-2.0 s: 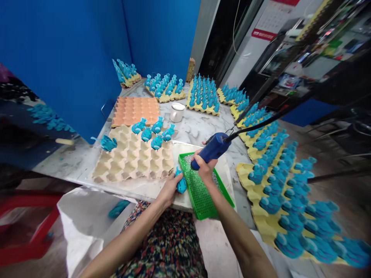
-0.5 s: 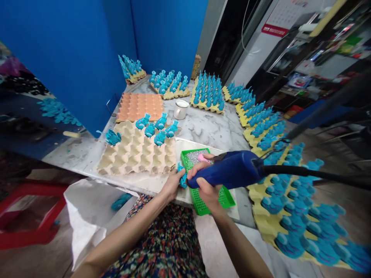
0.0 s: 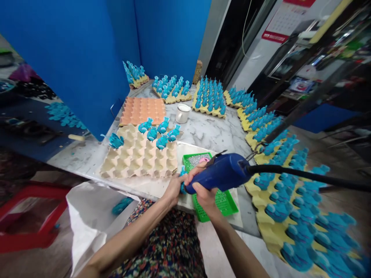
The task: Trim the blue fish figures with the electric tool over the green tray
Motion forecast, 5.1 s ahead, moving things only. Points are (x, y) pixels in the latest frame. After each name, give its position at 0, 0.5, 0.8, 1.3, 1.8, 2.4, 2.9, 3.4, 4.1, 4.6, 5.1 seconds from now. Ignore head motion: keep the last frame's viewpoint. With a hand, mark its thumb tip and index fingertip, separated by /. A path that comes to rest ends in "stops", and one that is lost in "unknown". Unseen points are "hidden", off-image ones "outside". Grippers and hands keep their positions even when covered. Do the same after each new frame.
dark blue electric tool: hidden (225, 166) (221, 153) (212, 144) (212, 148) (226, 153) (213, 153) (218, 147) (229, 155) (236, 170) (222, 169)
blue fish figure: (183, 183) (142, 212) hidden hidden hidden hidden hidden hidden hidden hidden hidden
blue fish figure: (162, 142) (162, 142) (162, 142) (163, 137) (182, 180) (184, 182) (183, 185) (181, 185) (182, 180) stops
left hand: (189, 175)/(189, 177) (142, 228)/(146, 216) (160, 156)/(157, 149) (168, 139)/(162, 142) (186, 174)/(184, 178) (187, 177)/(186, 180) (186, 177)/(184, 181) (187, 177)/(185, 181) (188, 172)/(184, 176) (189, 172)/(186, 175) (191, 174)/(189, 173)

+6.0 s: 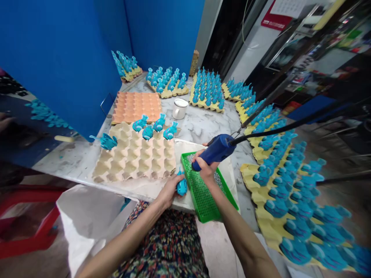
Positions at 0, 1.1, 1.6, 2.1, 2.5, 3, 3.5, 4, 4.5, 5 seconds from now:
dark blue electric tool: (216, 151) (231, 179) (229, 177) (227, 175) (219, 154) (219, 143) (211, 144) (212, 146) (226, 154) (213, 157)
blue fish figure: (181, 185) (183, 184) (158, 200) (133, 216) hidden hidden hidden hidden hidden hidden
blue fish figure: (148, 133) (148, 133) (148, 133) (148, 133) (148, 133) (147, 130) (176, 179) (182, 183) (183, 185) (182, 187)
right hand: (197, 157)/(203, 150) (196, 186)/(198, 186) unknown

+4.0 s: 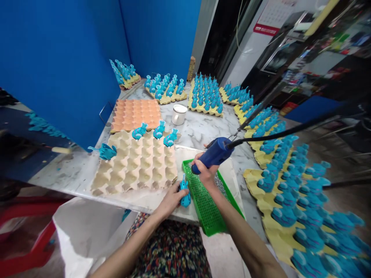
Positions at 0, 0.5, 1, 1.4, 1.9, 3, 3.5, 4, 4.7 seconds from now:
dark blue electric tool: (214, 154) (230, 165) (216, 168) (231, 157) (216, 160) (247, 174) (219, 157) (217, 160) (252, 195)
right hand: (196, 159)/(201, 158) (199, 176)/(205, 160) (189, 178)/(195, 166) (202, 172)/(200, 161) (197, 167)/(204, 157) (211, 181)/(212, 178) (201, 163)/(206, 158) (198, 164)/(204, 161) (212, 201)/(207, 202)

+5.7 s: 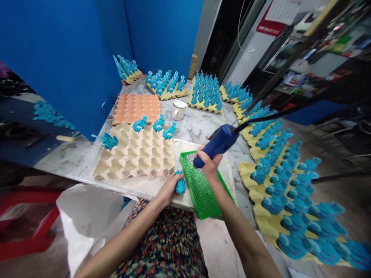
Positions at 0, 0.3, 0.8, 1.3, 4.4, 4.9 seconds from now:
dark blue electric tool: (217, 144) (209, 143) (213, 146) (239, 153) (227, 174) (225, 152)
blue fish figure: (180, 184) (180, 183) (181, 183) (192, 191) hidden hidden
left hand: (184, 174)/(182, 179) (184, 174)/(181, 179) (185, 174)/(183, 178) (200, 198)/(203, 188) unknown
right hand: (200, 151)/(207, 141) (195, 150)/(201, 142) (197, 151)/(204, 143) (213, 162)/(217, 150) (198, 193)/(194, 168) (199, 168)/(205, 152)

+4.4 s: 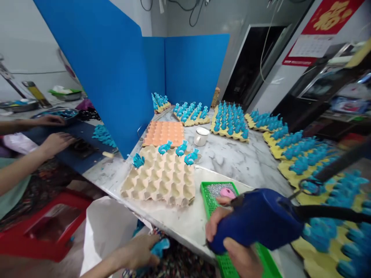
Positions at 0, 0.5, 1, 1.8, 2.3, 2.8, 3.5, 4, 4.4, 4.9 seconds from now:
dark blue electric tool: (256, 222) (252, 197) (250, 188) (245, 171) stops
blue fish figure: (165, 148) (165, 148) (169, 144) (184, 183) (183, 191) (179, 188) (179, 184) (181, 183) (176, 185) (179, 182)
right hand: (223, 237)/(218, 204) (224, 205)/(231, 186) (225, 193)/(230, 176) (235, 186)/(261, 167) (184, 199)/(187, 180) (178, 194)/(182, 179) (181, 194)/(183, 176) (184, 192)/(184, 176) (183, 196)/(187, 180) (184, 195)/(185, 177)

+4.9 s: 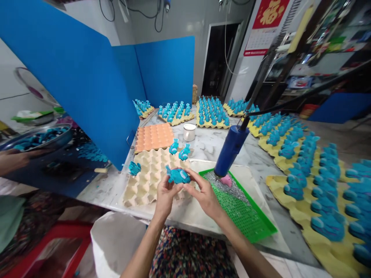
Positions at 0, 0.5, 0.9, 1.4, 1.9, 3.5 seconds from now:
blue fish figure: (179, 175) (180, 175) (182, 174) (180, 175) (181, 175) (182, 196)
left hand: (184, 183)/(178, 173) (178, 180)/(181, 172) (182, 177)/(182, 170) (182, 177)/(184, 176) (177, 169)/(182, 172) (182, 183)/(187, 185)
right hand: (185, 186)/(183, 170) (186, 182)/(183, 171) (188, 178)/(186, 169) (186, 178)/(180, 171) (183, 182)/(175, 165) (219, 178)/(217, 175)

